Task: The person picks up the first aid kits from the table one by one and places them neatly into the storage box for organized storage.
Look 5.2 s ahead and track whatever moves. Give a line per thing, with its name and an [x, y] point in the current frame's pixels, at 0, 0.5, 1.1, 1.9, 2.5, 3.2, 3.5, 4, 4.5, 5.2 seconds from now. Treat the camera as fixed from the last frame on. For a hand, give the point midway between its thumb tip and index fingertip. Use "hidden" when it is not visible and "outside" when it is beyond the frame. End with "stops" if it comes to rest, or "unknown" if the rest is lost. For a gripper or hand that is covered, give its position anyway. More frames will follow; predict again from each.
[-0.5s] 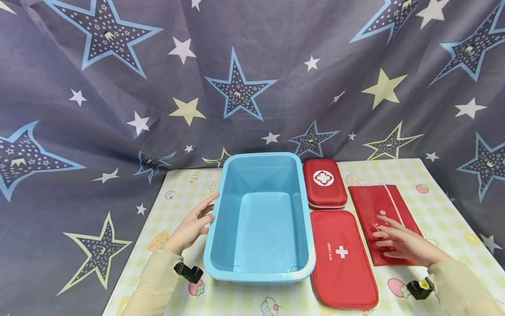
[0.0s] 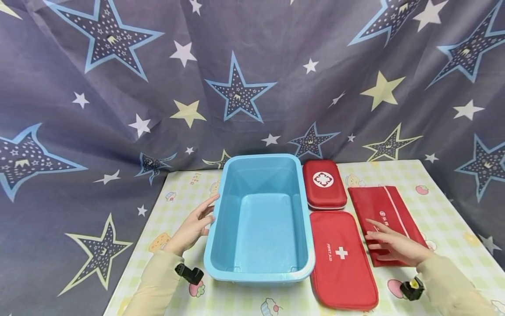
right hand: [359, 227] [348, 234] [338, 242] [336, 245] [338, 241] [344, 238] [345, 237] [344, 234] stops

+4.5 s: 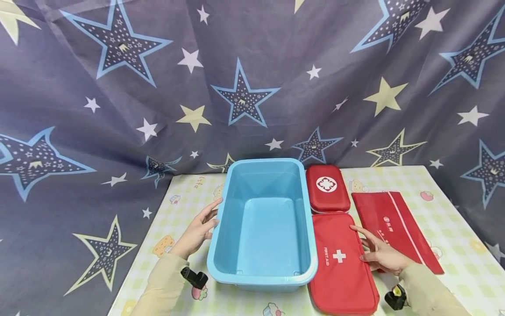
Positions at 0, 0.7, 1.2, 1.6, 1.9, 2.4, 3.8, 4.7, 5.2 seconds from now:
red zippered first aid kit with white cross: [340, 260] [339, 258] [343, 254] [344, 247] [347, 242] [352, 230] [353, 200] [350, 193] [345, 189]
right hand: [345, 238] [343, 237] [350, 233] [353, 227] [356, 222] [365, 211] [374, 186] [373, 177] [367, 173]

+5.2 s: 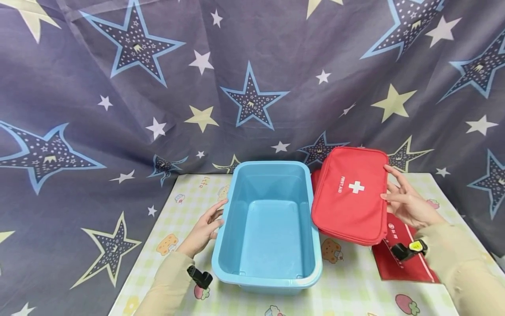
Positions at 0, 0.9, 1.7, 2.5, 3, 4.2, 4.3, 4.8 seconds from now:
red zippered first aid kit with white cross: [352, 193] [344, 186] [311, 185] [278, 190] [262, 197] [254, 216] [254, 217] [254, 226]
right hand: [375, 178] [368, 172] [334, 168] [299, 171] [282, 177] [261, 192] [261, 192] [259, 201]

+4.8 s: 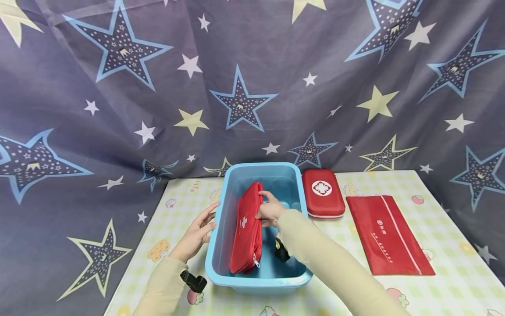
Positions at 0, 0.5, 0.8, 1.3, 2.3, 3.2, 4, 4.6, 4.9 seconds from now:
red zippered first aid kit with white cross: [246, 227] [245, 231] [246, 231] [248, 232] [250, 231] [256, 234] [266, 238] stops
right hand: [251, 203] [247, 207] [248, 207] [249, 207] [258, 201] [264, 201] [283, 192] [298, 197] [304, 201]

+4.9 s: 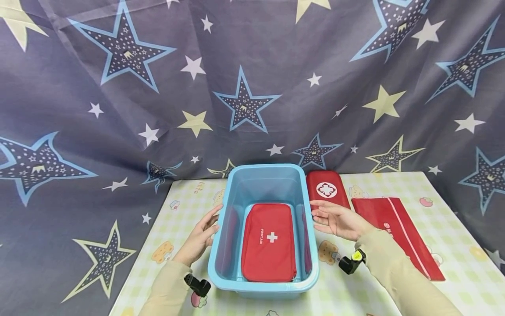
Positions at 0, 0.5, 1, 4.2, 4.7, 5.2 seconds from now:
right hand: [308, 203] [314, 213] [332, 212] [396, 235] unknown

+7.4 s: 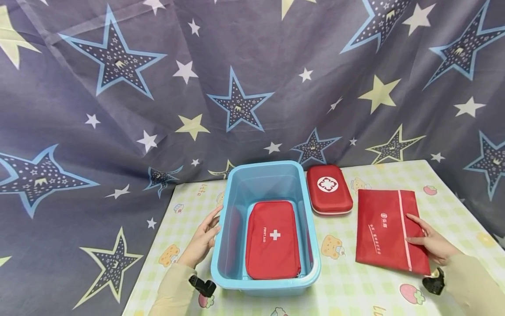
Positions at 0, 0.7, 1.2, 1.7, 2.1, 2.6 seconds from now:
flat red pouch with white stripe: [391, 229] [389, 226] [385, 222] [382, 217] [381, 212] [379, 205]
right hand: [395, 223] [394, 219] [393, 215] [393, 209] [393, 204] [392, 197]

